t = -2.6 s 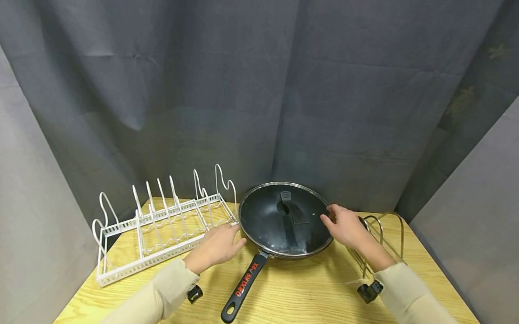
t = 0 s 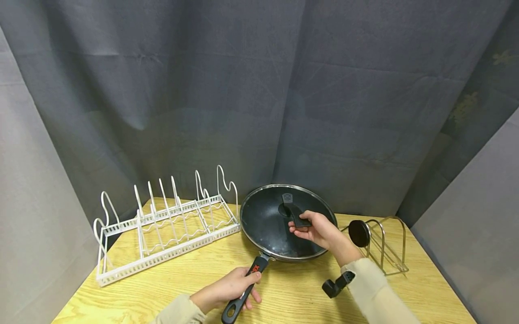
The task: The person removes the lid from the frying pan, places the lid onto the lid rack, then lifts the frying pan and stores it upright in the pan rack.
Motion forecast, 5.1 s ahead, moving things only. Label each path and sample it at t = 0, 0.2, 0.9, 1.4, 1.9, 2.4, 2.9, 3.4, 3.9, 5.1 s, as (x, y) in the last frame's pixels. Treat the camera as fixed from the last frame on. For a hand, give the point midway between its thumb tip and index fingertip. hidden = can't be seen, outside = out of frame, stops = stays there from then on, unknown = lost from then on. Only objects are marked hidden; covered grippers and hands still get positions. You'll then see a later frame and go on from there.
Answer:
glass lid with black handle: (288, 221) (288, 221) (290, 221) (289, 221) (289, 222) (289, 222) (290, 221) (289, 222) (289, 222) (296, 208)
right hand: (305, 216) (305, 214) (298, 210) (296, 209) (294, 209) (294, 208) (296, 208) (296, 208) (297, 208) (304, 200)

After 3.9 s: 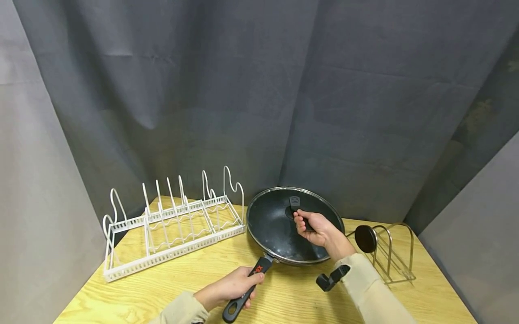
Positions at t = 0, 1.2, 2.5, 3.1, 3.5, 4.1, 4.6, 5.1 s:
glass lid with black handle: (295, 224) (302, 210) (348, 206) (375, 210) (386, 216) (400, 219) (415, 218) (427, 218)
left hand: (271, 276) (271, 275) (272, 276) (264, 267) (273, 248) (305, 231) (331, 230) (340, 225)
right hand: (303, 211) (310, 203) (347, 207) (367, 213) (373, 220) (382, 224) (390, 223) (396, 222)

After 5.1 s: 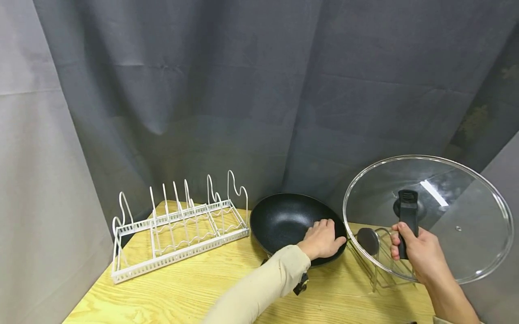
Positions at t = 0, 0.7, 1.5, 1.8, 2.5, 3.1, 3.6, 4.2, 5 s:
glass lid with black handle: (427, 220) (441, 220) (459, 224) (465, 226) (463, 232) (456, 235) (446, 236) (437, 238) (431, 240)
left hand: (343, 228) (354, 232) (375, 232) (380, 232) (380, 237) (377, 241) stops
right hand: (397, 224) (410, 222) (422, 229) (425, 232) (425, 235) (420, 243) (411, 247) (403, 252) (398, 255)

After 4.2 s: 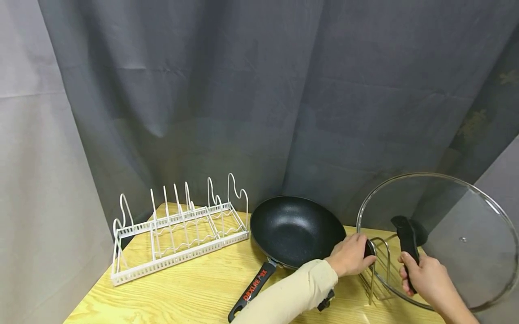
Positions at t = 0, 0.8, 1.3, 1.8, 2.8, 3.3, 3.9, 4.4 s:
glass lid with black handle: (437, 242) (431, 244) (426, 245) (424, 247) (424, 245) (419, 245) (412, 243) (410, 245)
right hand: (403, 255) (399, 258) (396, 260) (394, 261) (395, 262) (392, 264) (387, 262) (388, 262)

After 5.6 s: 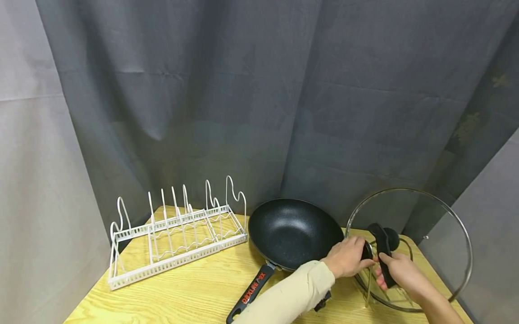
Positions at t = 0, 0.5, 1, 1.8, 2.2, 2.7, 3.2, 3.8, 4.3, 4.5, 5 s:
left hand: (373, 248) (372, 248) (372, 249) (349, 245) (331, 246) (312, 251) (297, 256) (281, 261) (266, 267) (261, 269) (258, 280)
right hand: (380, 255) (379, 254) (383, 253) (389, 243) (381, 241) (359, 248) (337, 259) (320, 270) (304, 279) (300, 283) (289, 283)

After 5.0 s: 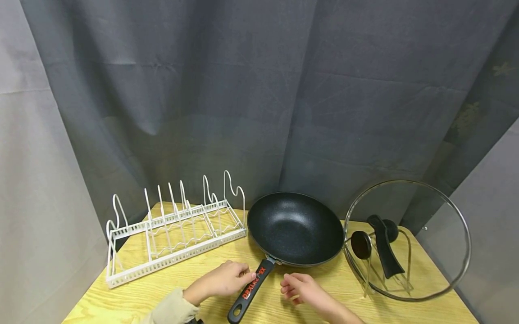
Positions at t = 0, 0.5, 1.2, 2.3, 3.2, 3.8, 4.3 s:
left hand: (259, 275) (260, 284) (263, 290) (269, 291) (274, 294) (282, 296) (287, 297)
right hand: (289, 277) (278, 272) (270, 264) (265, 259) (270, 260) (275, 262) (278, 264)

